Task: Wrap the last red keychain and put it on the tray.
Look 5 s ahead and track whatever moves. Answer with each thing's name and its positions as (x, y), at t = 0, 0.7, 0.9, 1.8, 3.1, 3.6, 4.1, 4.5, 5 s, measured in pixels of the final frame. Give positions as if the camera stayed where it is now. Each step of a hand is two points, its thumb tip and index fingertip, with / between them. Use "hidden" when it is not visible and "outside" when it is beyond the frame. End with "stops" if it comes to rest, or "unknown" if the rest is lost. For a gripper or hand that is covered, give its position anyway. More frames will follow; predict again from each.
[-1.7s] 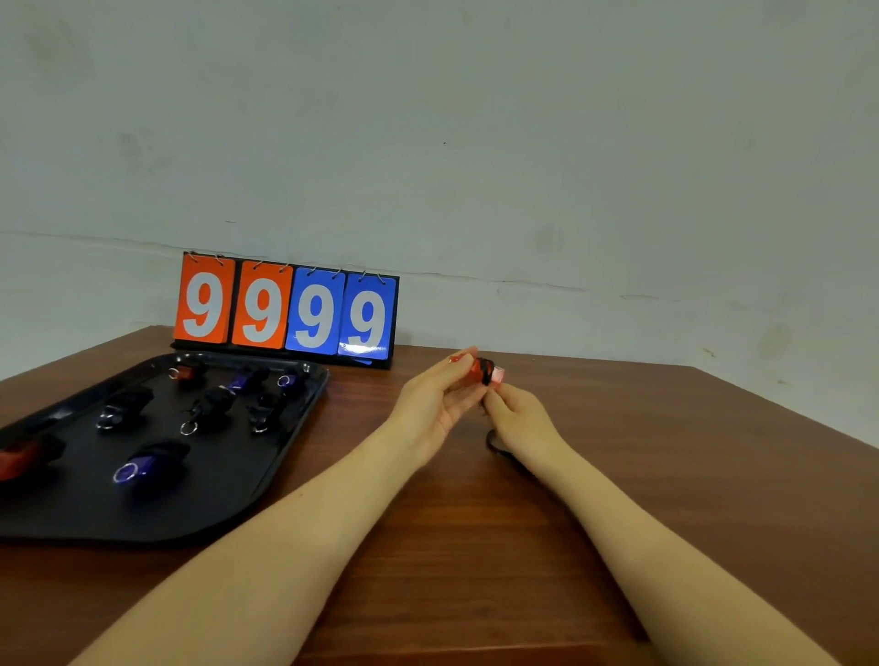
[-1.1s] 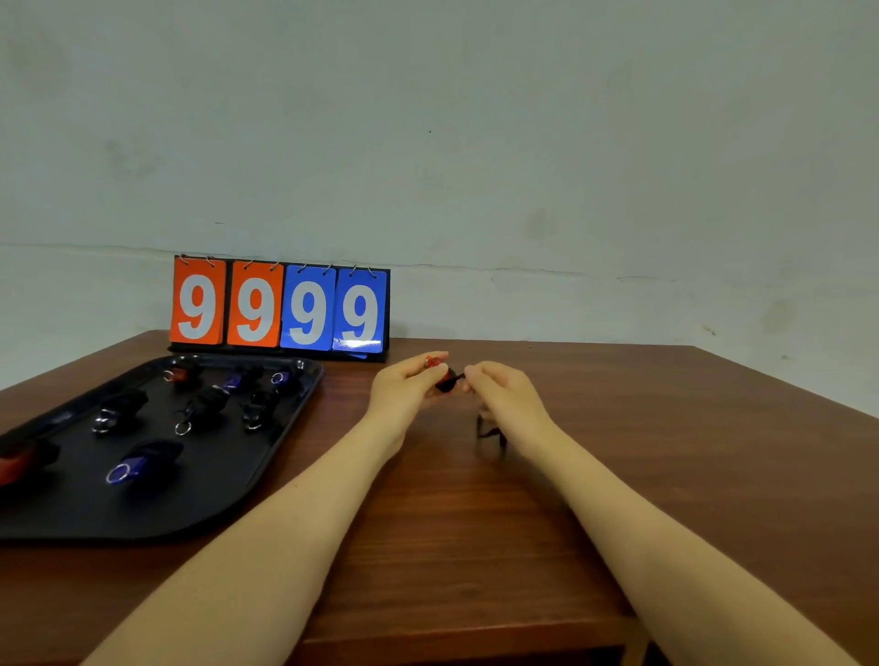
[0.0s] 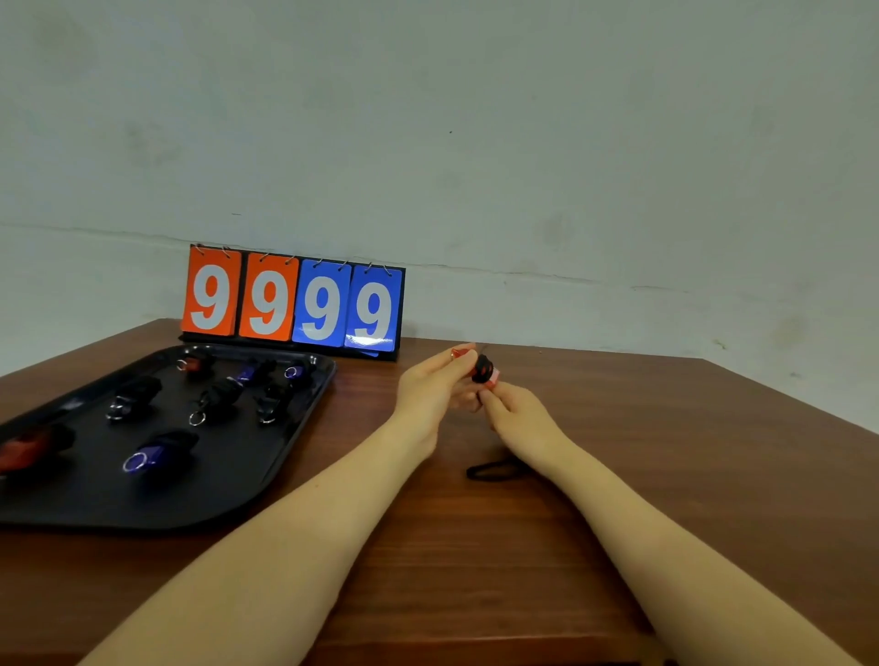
red whistle keychain with black cord: (479, 368) (472, 383) (490, 388) (465, 373) (483, 367) (463, 360) (465, 372) (478, 376) (485, 374)
left hand: (472, 354)/(474, 346) (475, 370)/(484, 358) (488, 371)/(499, 364) (460, 361)/(464, 346) (473, 352)/(485, 346) (455, 348)/(462, 352) (463, 345)/(455, 366) (467, 351)/(473, 373) (484, 348)/(491, 384)
right hand: (483, 387)/(472, 409) (505, 359)/(492, 386) (511, 357)/(500, 384) (467, 397)/(457, 415) (507, 360)/(498, 371) (481, 380)/(478, 382) (479, 381)/(479, 383) (494, 363)/(491, 368) (493, 363)/(479, 363)

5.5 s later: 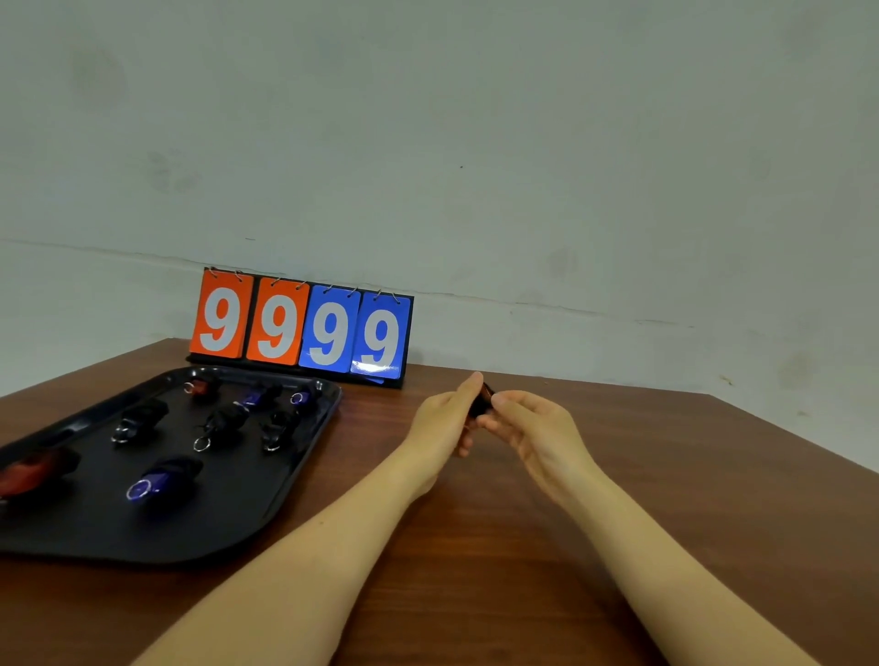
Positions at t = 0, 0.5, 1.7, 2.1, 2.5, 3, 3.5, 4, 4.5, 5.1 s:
red whistle keychain with black cord: (481, 401) (487, 406) (483, 405) (454, 401) (464, 406) (482, 414) (487, 423) (492, 413) (482, 416) (483, 410)
left hand: (479, 376)/(491, 413) (502, 370)/(492, 425) (480, 390)/(493, 407) (454, 386)/(469, 397) (461, 388)/(479, 400) (468, 389)/(482, 404) (472, 388)/(482, 409) (478, 394)/(493, 407) (486, 388)/(494, 405) (489, 386)/(502, 408)
right hand: (494, 398)/(481, 398) (516, 403)/(512, 404) (510, 396)/(505, 397) (481, 408)/(480, 416) (491, 415)/(485, 417) (500, 405)/(492, 406) (501, 410)/(489, 412) (506, 404)/(487, 405) (497, 404)/(485, 411) (504, 401)/(505, 405)

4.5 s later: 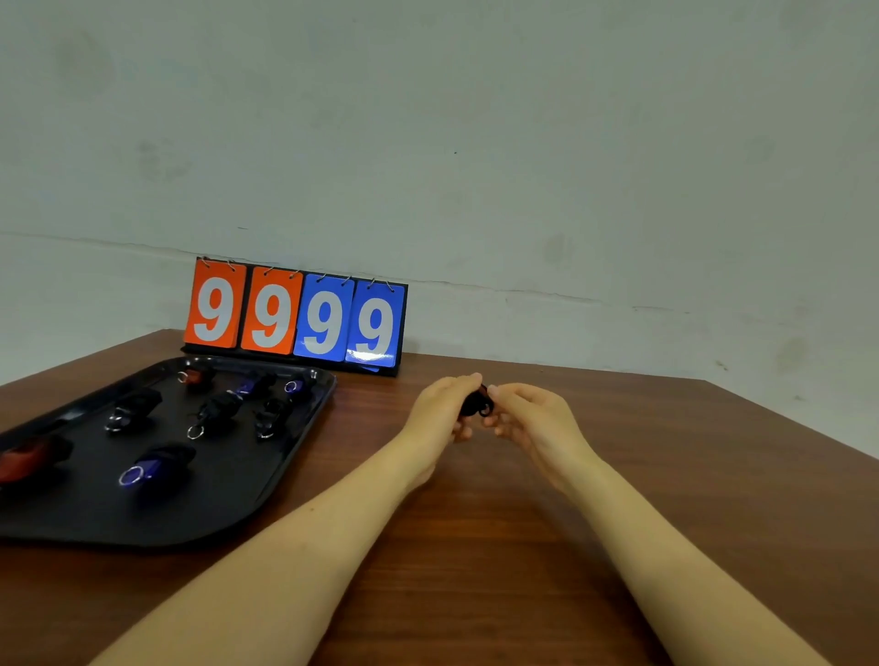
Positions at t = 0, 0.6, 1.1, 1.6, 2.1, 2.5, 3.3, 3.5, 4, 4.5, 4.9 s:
red whistle keychain with black cord: (474, 402) (475, 396) (472, 399) (470, 390) (472, 391) (469, 391) (476, 406) (479, 411) (479, 423) (488, 413) (477, 403)
left hand: (478, 374)/(486, 391) (480, 371)/(494, 394) (467, 375)/(486, 393) (469, 357)/(486, 375) (474, 359)/(493, 380) (464, 372)/(491, 381) (467, 382)/(480, 399) (462, 387)/(468, 409) (465, 390)/(471, 411) (491, 379)/(491, 400) (471, 377)/(483, 389)
right hand: (489, 390)/(477, 397) (496, 387)/(497, 390) (484, 401)/(468, 402) (495, 397)/(484, 384) (507, 371)/(500, 377) (498, 372)/(494, 382) (488, 392)/(476, 389) (486, 397)/(479, 400) (483, 409)/(489, 420) (488, 396)/(477, 398) (489, 397)/(477, 403)

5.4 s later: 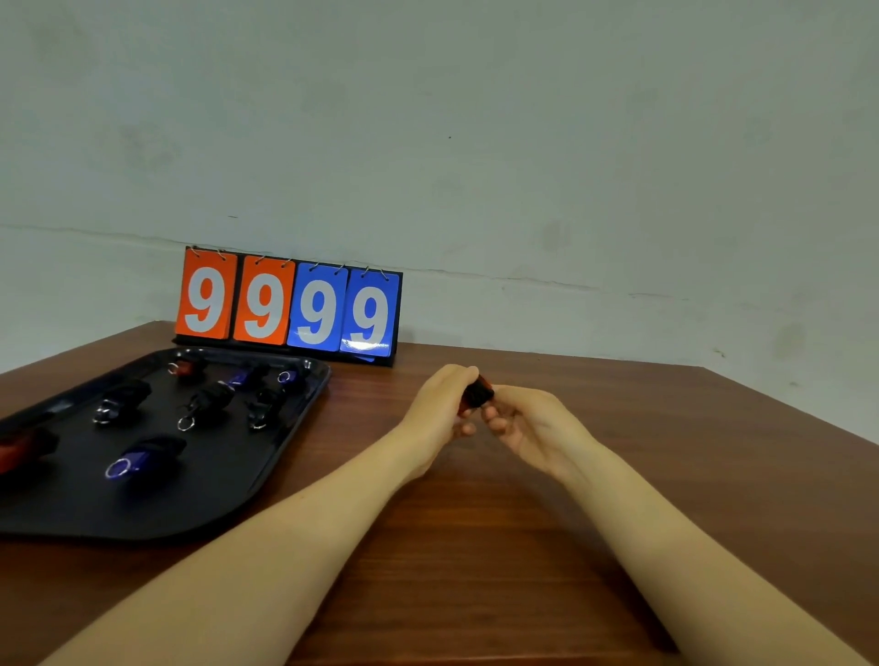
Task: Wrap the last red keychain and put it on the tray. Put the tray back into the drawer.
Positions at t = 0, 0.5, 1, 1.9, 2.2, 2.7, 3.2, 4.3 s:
red whistle keychain with black cord: (475, 394) (471, 384) (461, 392) (460, 380) (340, 420) (219, 465) (236, 467) (339, 440)
black plastic tray: (151, 439) (151, 439) (151, 439) (151, 439) (151, 439) (151, 439) (157, 435) (207, 475)
left hand: (473, 369)/(482, 381) (466, 354)/(501, 364) (467, 366)/(486, 363) (434, 346)/(445, 351) (341, 353)/(351, 350) outside outside (42, 471)/(12, 521)
right hand: (486, 397)/(470, 397) (496, 376)/(476, 382) (477, 379)/(467, 384) (466, 368)/(457, 371) (344, 398)/(338, 423) (214, 438)/(235, 484) (241, 435)/(280, 420) (376, 480)/(410, 515)

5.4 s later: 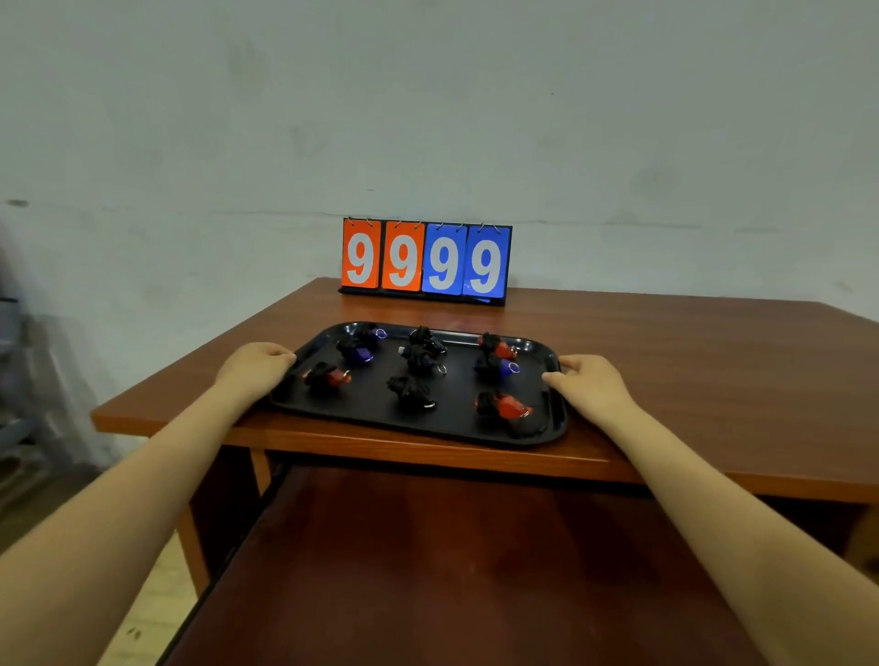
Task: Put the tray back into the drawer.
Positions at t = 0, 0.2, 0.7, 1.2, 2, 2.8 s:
red whistle keychain with black cord: (497, 347) (503, 356) (525, 383) (585, 449) (621, 576) (583, 509)
black plastic tray: (418, 380) (420, 392) (434, 427) (470, 518) (512, 662) (497, 578)
left hand: (290, 353)/(301, 368) (281, 365)/(294, 382) (259, 397)/(273, 402) (247, 487)/(264, 515) (274, 608)/(295, 640) (317, 538)/(316, 533)
right hand: (544, 374)/(546, 378) (557, 383)/(554, 387) (597, 426)/(604, 428) (708, 508)/(693, 470) (776, 662)/(768, 606) (668, 564)/(672, 532)

